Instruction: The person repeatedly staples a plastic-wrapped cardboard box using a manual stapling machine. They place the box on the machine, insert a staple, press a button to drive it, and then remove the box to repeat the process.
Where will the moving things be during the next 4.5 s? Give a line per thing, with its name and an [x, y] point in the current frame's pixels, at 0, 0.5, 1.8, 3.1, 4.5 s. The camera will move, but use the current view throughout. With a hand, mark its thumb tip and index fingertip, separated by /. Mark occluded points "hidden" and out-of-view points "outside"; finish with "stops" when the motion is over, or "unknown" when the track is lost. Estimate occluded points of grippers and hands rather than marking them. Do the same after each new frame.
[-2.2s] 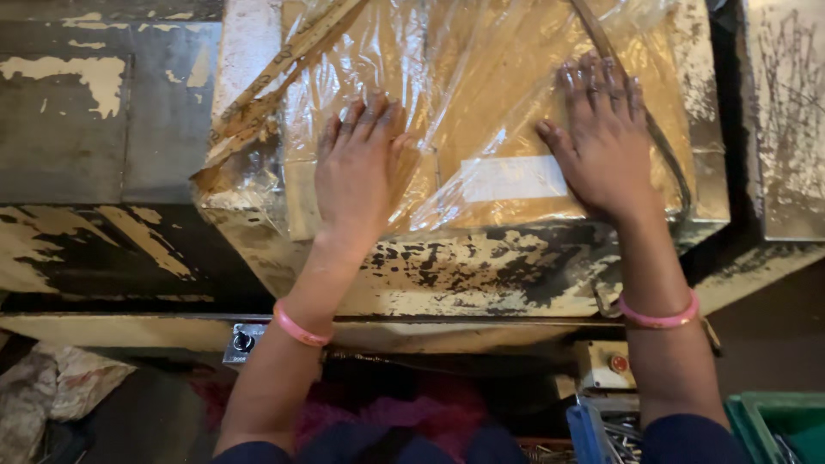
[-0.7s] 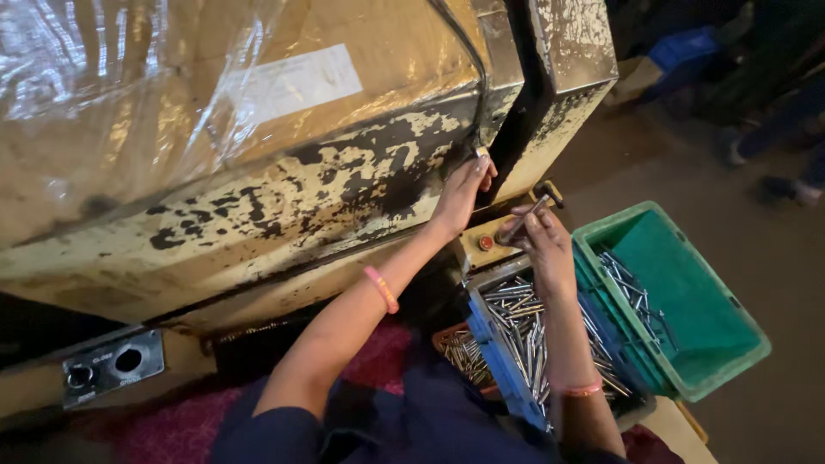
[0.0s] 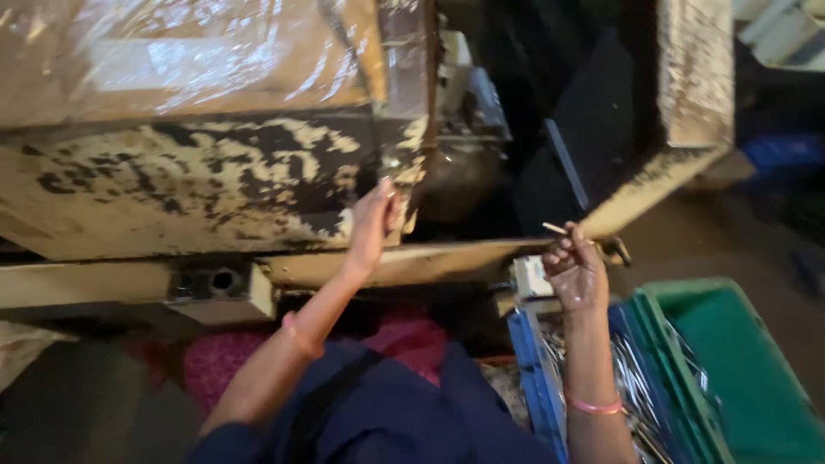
sliding machine door topped with plastic-wrapped cardboard: [101, 54] outside outside outside outside
steel pin: [557, 229] [402, 95] [399, 32] hidden hidden
left hand: [382, 184]/[392, 211] [278, 208]/[302, 228] [300, 247]/[318, 264] [206, 297]/[197, 299] [212, 285]/[190, 273]
right hand: [582, 232]/[572, 228] [415, 89]/[406, 84] outside/[402, 14] [383, 9]/[373, 19] [353, 11]/[358, 45]

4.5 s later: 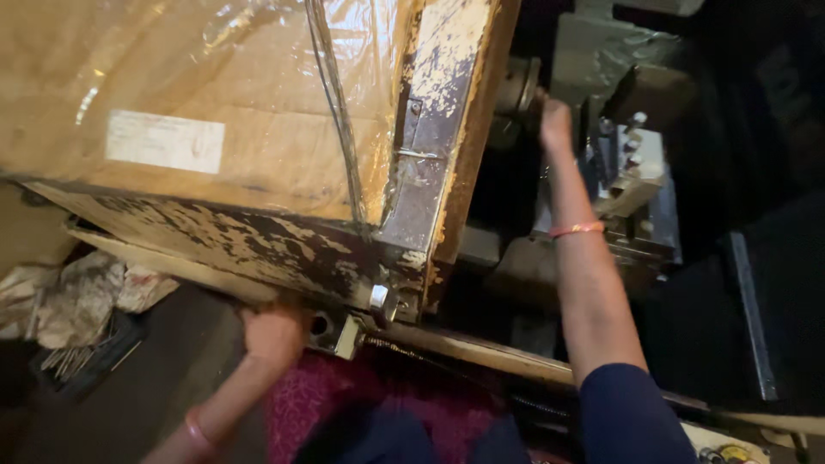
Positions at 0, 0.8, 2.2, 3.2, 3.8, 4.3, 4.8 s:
sliding machine door topped with plastic-wrapped cardboard: [111, 113] [133, 113] [579, 309] [625, 236] stops
steel pin: hidden hidden hidden outside [512, 390] [514, 286] [515, 134]
left hand: [307, 311]/[292, 292] [425, 334]/[379, 291] outside/[725, 413] outside [527, 405]/[524, 401] [469, 169]/[475, 117] [508, 181]/[509, 96]
right hand: [534, 61]/[526, 97] [608, 284]/[592, 255] outside outside outside/[713, 462] outside [805, 209]/outside

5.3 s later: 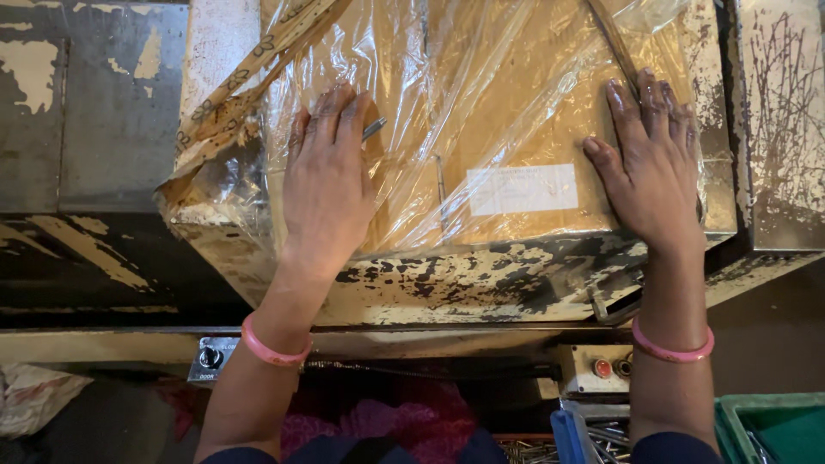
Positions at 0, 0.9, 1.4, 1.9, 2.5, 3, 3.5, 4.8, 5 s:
steel pin: [371, 129] [363, 131] [360, 132] [354, 134] stops
left hand: [353, 166]/[357, 96] [350, 160]/[348, 94] [348, 166]/[345, 97] [354, 169]/[338, 103] [349, 165]/[334, 104] [348, 173]/[335, 108] [334, 156]/[334, 106] stops
right hand: [587, 139]/[614, 82] [580, 140]/[608, 84] [579, 142]/[608, 86] stops

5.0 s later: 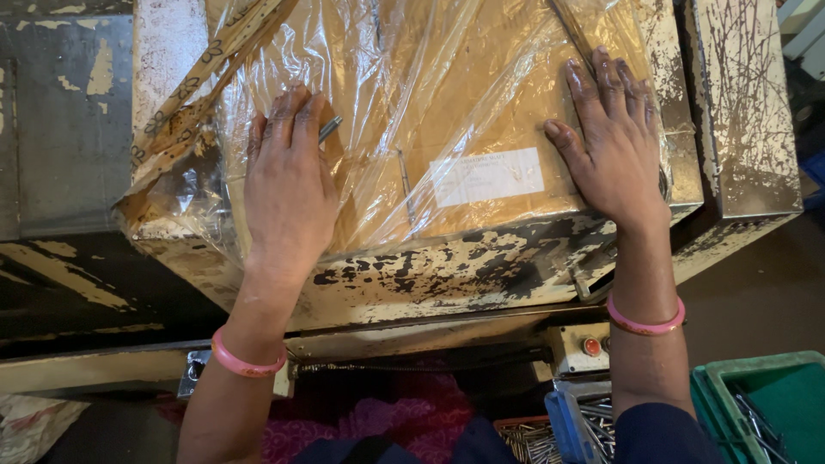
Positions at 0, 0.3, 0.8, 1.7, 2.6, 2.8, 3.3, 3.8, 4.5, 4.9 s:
sliding machine door topped with plastic-wrapped cardboard: [431, 164] [431, 164] [431, 164] [431, 164] [431, 164] [431, 164] [425, 164] [283, 161] outside outside
steel pin: [327, 129] [326, 129] [330, 130] [322, 130] [610, 325] [627, 327] [671, 345] [662, 317] [420, 176] [407, 107]
left hand: [315, 150]/[309, 98] [315, 157]/[307, 102] [314, 148]/[310, 100] [327, 140]/[310, 103] [630, 334]/[642, 301] [607, 290]/[590, 264] [631, 261]/[630, 280] [533, 252]/[535, 270] [308, 291]/[321, 313] [318, 304]/[329, 326]

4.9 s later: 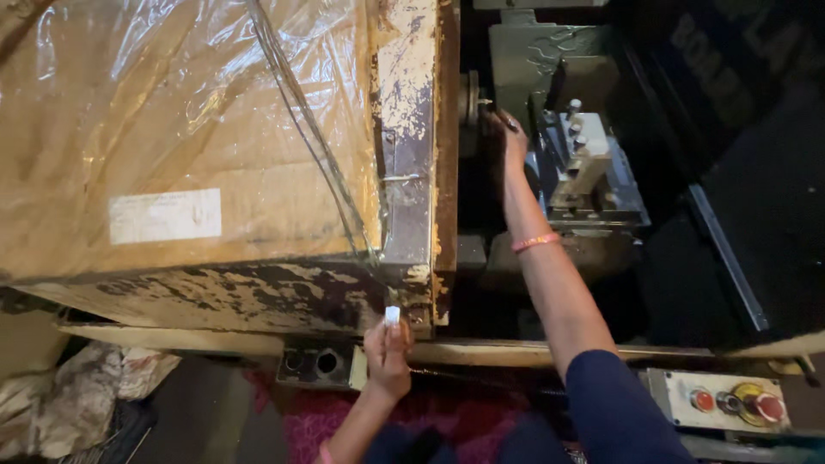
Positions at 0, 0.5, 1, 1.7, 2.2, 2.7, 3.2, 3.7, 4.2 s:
steel pin: [486, 102] [526, 107] hidden hidden hidden hidden hidden hidden [509, 217]
steel pin: [505, 121] [497, 108] [487, 105] hidden hidden hidden hidden hidden hidden
left hand: [395, 325]/[403, 345] [390, 341]/[399, 354] [385, 345]/[397, 356] [300, 359]/[292, 353] [299, 360]/[285, 358] [295, 351]/[301, 358] [296, 372]/[290, 371] [302, 353]/[282, 359] [410, 350]/[400, 325]
right hand: [488, 92]/[496, 88] [531, 69]/[525, 71] [499, 64]/[480, 80] [485, 90]/[480, 72] [478, 90]/[472, 98] [474, 88]/[473, 102] [469, 82]/[463, 99] [468, 81]/[472, 112] [490, 207]/[460, 199]

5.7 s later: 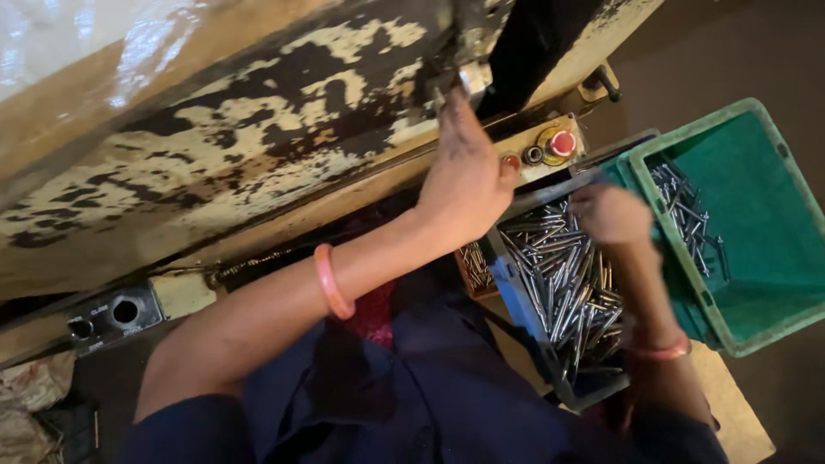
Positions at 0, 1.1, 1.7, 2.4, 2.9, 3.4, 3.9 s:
sliding machine door topped with plastic-wrapped cardboard: [110, 32] outside stops
steel pin: hidden [381, 186] [270, 124] outside outside outside outside
left hand: [501, 165]/[450, 95] [391, 186]/[404, 178] outside outside outside outside outside
right hand: [581, 207]/[581, 203] [536, 180]/[526, 163] outside outside outside outside outside

